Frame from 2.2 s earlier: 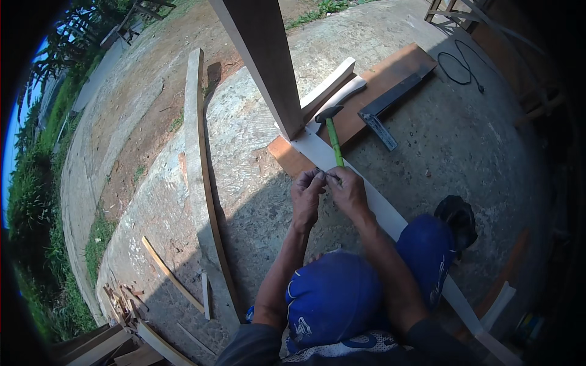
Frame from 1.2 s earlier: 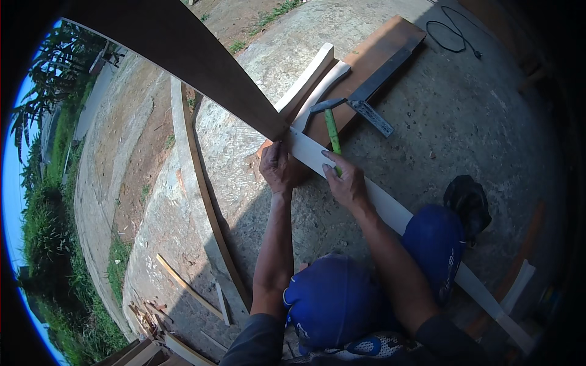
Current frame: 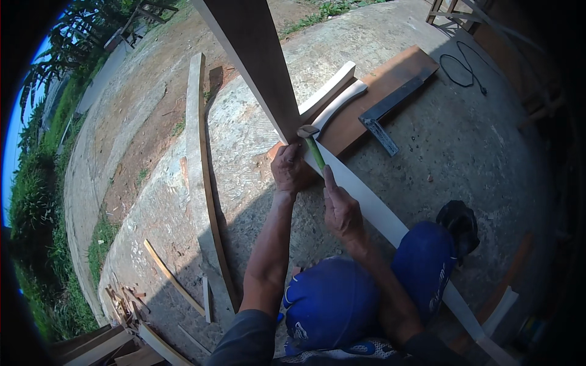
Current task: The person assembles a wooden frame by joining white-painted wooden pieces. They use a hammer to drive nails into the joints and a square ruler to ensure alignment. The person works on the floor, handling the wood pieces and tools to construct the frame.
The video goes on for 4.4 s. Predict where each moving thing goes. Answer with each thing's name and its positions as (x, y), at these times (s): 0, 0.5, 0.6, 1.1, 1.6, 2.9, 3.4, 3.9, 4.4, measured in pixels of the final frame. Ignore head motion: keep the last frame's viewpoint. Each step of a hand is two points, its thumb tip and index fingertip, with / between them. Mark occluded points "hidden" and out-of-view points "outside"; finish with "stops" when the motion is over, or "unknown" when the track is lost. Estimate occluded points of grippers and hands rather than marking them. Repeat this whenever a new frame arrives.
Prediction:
hammer with green handle: (315, 151) (313, 154) (318, 145) (368, 168) (306, 152) (355, 177) (366, 187) stops
left hand: (297, 152)/(299, 146) (301, 154)/(297, 146) (312, 163)/(283, 151) (320, 165)/(278, 158) (319, 162)/(276, 154) (345, 276)/(348, 271) (333, 273)/(336, 270) (358, 263)/(363, 261) (393, 269)/(400, 268)
right hand: (329, 195)/(328, 167) (325, 190)/(326, 163) (330, 192)/(333, 164) (332, 193)/(340, 164) (323, 193)/(322, 163) (391, 209)/(377, 189) (423, 201)/(407, 181) (459, 327)/(465, 321) (443, 328)/(446, 328)

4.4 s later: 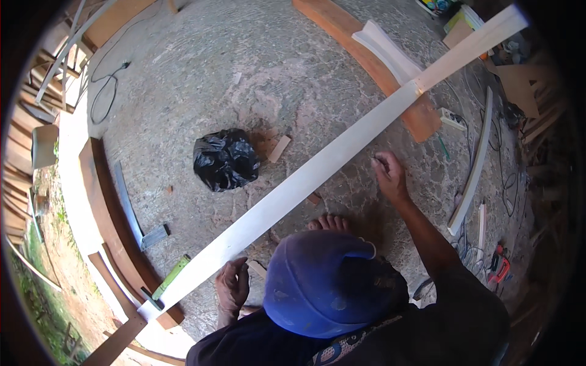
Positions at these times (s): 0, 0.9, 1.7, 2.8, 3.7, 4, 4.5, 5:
hammer with green handle: (168, 281) (164, 279) (145, 316) (139, 316) (130, 317) (132, 308) (138, 296) (128, 311)
thin metal nail punch: (377, 160) (157, 317) (155, 315) (153, 313) (154, 313) (154, 313) (146, 306) (145, 307)
left hand: (247, 267)/(246, 259) (164, 323)/(164, 318) (158, 318)/(159, 317) (158, 316)/(159, 312) (159, 316)/(158, 315) (158, 316)/(156, 313) (153, 309)/(149, 307) (151, 311)/(147, 307)
right hand: (375, 163)/(377, 157) (180, 270)/(165, 268) (166, 321)/(144, 317) (163, 321)/(140, 317) (159, 325)/(135, 324) (158, 316)/(136, 308) (160, 304)/(140, 295) (155, 317)/(133, 313)

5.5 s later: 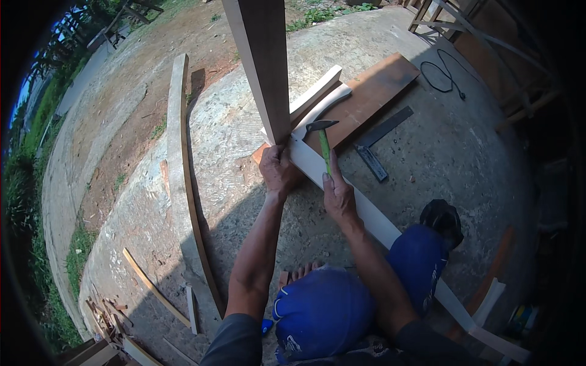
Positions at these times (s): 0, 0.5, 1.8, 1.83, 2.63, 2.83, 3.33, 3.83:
hammer with green handle: (324, 143) (310, 145) (329, 127) (334, 132) (471, 206) (456, 266) (414, 326) (408, 326)
thin metal nail punch: (287, 142) (287, 142) hidden hidden (293, 230) (305, 228) (335, 222) hidden
left hand: (288, 149)/(285, 149) (292, 152)/(287, 142) (289, 152)/(291, 148) (289, 151)/(290, 148) (289, 229)/(292, 223) (299, 222)/(301, 215) (334, 224)/(336, 217) (330, 202)/(328, 197)
right hand: (326, 176)/(334, 150) (317, 178)/(322, 150) (324, 172)/(339, 145) (321, 172)/(332, 144) (457, 237)/(476, 220) (439, 283)/(446, 279) (401, 323)/(400, 326) (399, 326)/(398, 329)

